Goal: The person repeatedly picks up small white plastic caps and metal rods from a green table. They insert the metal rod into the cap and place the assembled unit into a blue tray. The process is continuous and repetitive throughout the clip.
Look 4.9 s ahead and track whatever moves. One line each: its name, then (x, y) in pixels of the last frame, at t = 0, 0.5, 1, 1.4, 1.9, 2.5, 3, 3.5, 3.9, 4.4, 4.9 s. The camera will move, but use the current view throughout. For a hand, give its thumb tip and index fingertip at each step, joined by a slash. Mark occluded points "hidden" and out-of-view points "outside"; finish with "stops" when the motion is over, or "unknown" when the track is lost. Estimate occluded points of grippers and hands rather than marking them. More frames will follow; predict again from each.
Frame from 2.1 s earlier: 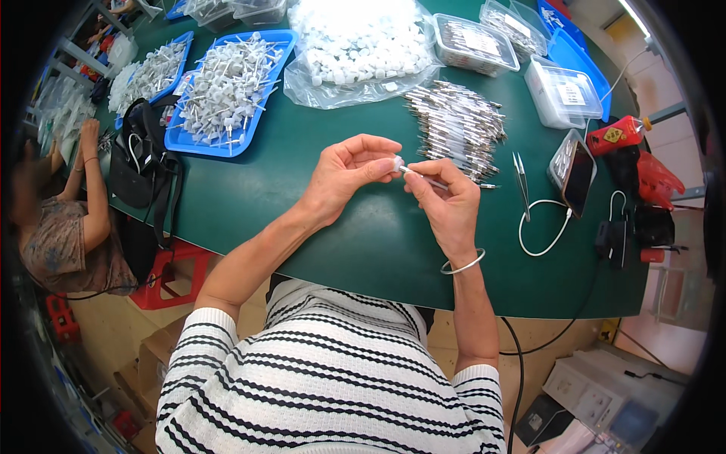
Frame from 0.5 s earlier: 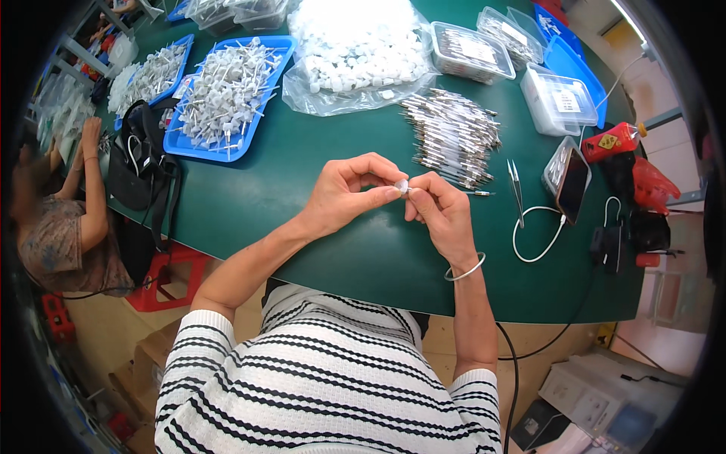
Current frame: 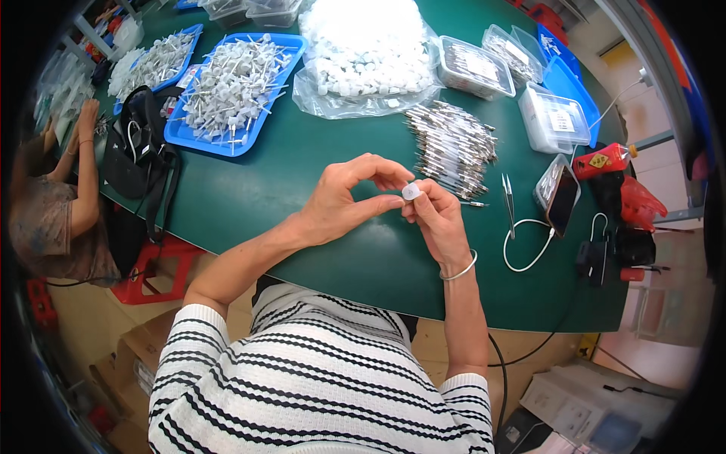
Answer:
white plastic cap: (411, 192) (406, 201) (404, 213) (402, 214) (390, 205) hidden hidden hidden hidden hidden hidden
thin metal rod: hidden hidden hidden hidden hidden hidden (469, 209) (476, 183) (467, 181) (438, 171) (437, 174)
left hand: (396, 203)/(405, 184) (399, 197)/(403, 190) (414, 206)/(405, 200) (411, 211)/(407, 208) (394, 194)/(388, 192) (214, 73)/(213, 65) (324, 94)/(331, 84) (342, 94)/(342, 87) (335, 95)/(340, 87) (394, 182)/(401, 169) (394, 182)/(398, 178)
right hand: (418, 193)/(404, 197) (413, 199)/(400, 204) (410, 210)/(395, 213) (411, 211)/(395, 216) (403, 209)/(392, 205) (477, 210)/(478, 203) (474, 223)/(478, 202) (476, 186)/(472, 179) (465, 182)/(458, 178) (437, 172)/(432, 167) (430, 174)/(427, 170)

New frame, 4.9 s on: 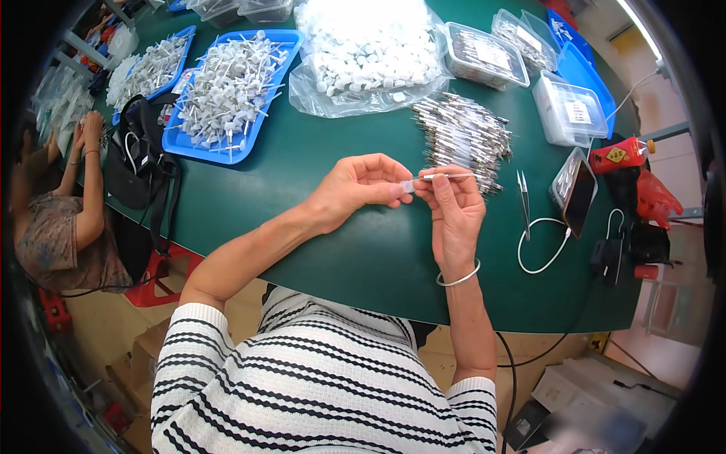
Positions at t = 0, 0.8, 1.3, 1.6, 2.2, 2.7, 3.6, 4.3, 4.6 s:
thin metal rod: (447, 176) (445, 184) (445, 184) (445, 186) (440, 188) (438, 187) (438, 187) (434, 190) (433, 192)
right hand: (439, 177)/(436, 171) (432, 186)/(437, 181) (428, 186)/(435, 182) (426, 187)/(434, 183) (421, 187)/(431, 184) (420, 188)/(429, 185) (420, 189)/(429, 185) (417, 193)/(427, 188) (417, 194)/(429, 190)

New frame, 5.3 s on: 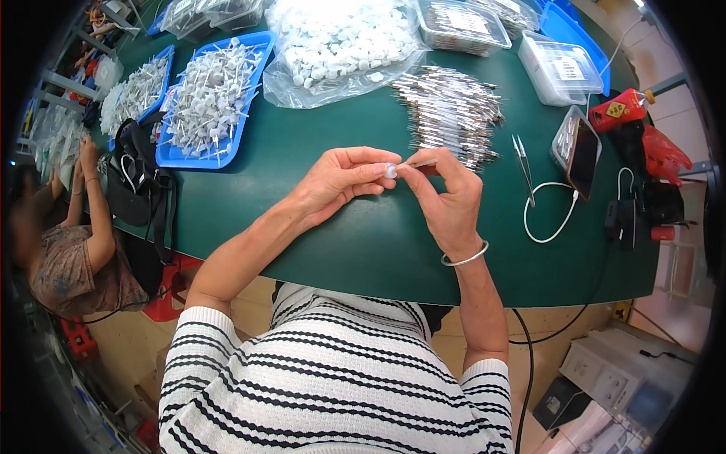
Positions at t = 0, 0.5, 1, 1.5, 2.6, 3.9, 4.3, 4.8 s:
thin metal rod: (420, 163) (423, 163) (421, 162) (419, 164) (416, 166) (404, 171) (401, 171) (408, 176)
right hand: (403, 169)/(414, 166) (403, 168)/(415, 166) (402, 166)/(413, 164) (403, 166)/(412, 163) (400, 170)/(411, 167) (406, 175)/(406, 180) (401, 177)/(406, 172) (404, 179)/(406, 178)

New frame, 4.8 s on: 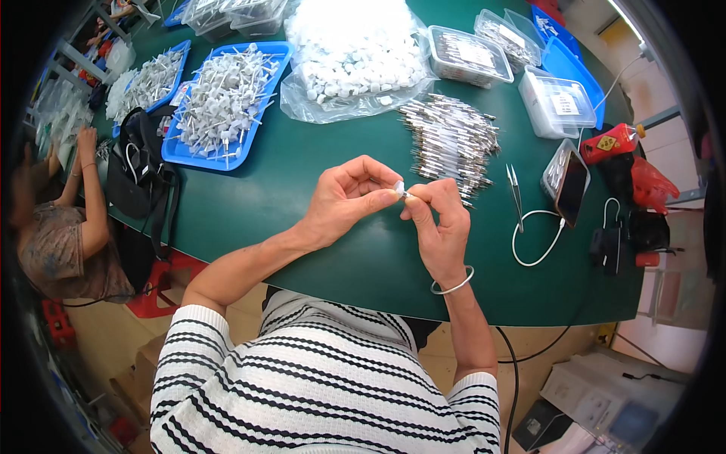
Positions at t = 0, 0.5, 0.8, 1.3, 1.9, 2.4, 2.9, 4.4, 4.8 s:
white plastic cap: (399, 187) (403, 188) (411, 193) (402, 203) (402, 214) stops
left hand: (390, 196)/(393, 180) (394, 199)/(398, 184) (396, 201)/(404, 183) (390, 201)/(394, 192) (402, 207)/(396, 202) (408, 188)/(403, 193) (392, 209)/(396, 197) (407, 197)/(407, 193) (409, 207)/(405, 202)
right hand: (406, 199)/(407, 198) (405, 198)/(406, 192) (418, 199)/(404, 201) (409, 205)/(397, 207) (408, 217)/(399, 224) (408, 218)/(398, 221) (410, 214)/(398, 218) stops

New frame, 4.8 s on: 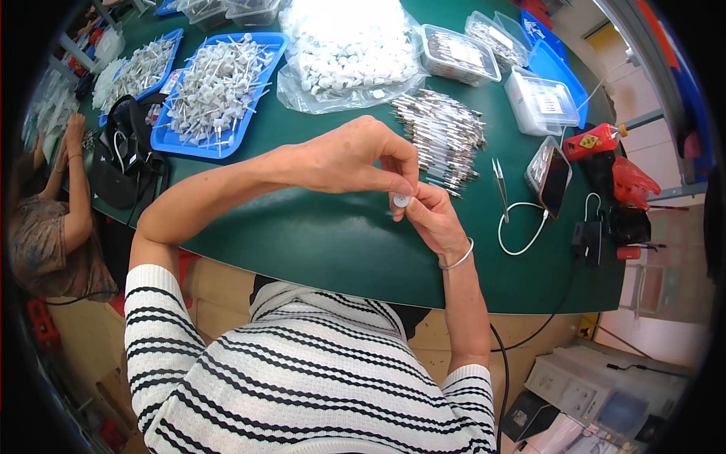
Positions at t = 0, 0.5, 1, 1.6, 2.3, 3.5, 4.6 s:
white plastic cap: (402, 200) (385, 184) hidden hidden hidden hidden hidden
thin metal rod: hidden hidden hidden hidden (437, 141) (438, 163) (433, 172)
left hand: (407, 193)/(402, 189) (393, 170)/(384, 176) (295, 79)/(283, 82) (283, 74)/(289, 62) (350, 110)/(352, 103) (391, 165)/(400, 156) (400, 187)/(404, 177)
right hand: (409, 201)/(395, 205) (400, 195)/(382, 199) (483, 186)/(481, 181) (458, 198)/(456, 195) (435, 160)/(439, 156) (436, 164)/(432, 158) (431, 169)/(428, 171)

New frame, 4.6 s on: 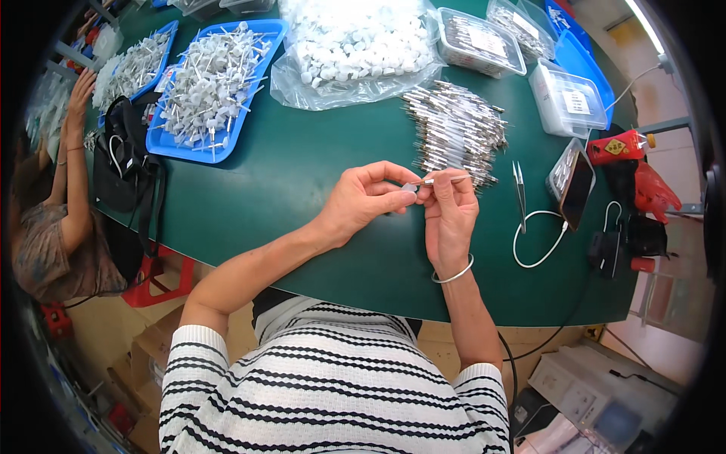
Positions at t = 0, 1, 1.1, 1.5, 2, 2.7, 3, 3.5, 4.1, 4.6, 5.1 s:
white plastic cap: (410, 188) (400, 178) (401, 178) (399, 173) (392, 168) (395, 170) (394, 172) stops
thin metal rod: (446, 179) (429, 182) (429, 181) (426, 180) (440, 174) (431, 173) (429, 174) (427, 176) stops
left hand: (408, 196)/(413, 183) (398, 174)/(399, 172) (396, 173)/(399, 171) (392, 170)/(396, 170) (383, 165)/(396, 156) (384, 167)/(398, 161) (384, 168)/(397, 162) stops
right hand: (443, 177)/(440, 178) (431, 180)/(420, 170) (433, 180)/(420, 170) (427, 180)/(417, 167) (425, 175)/(422, 166) (414, 175)/(414, 168) (413, 176)/(414, 171) (412, 177)/(414, 171) (410, 179)/(412, 173) stops

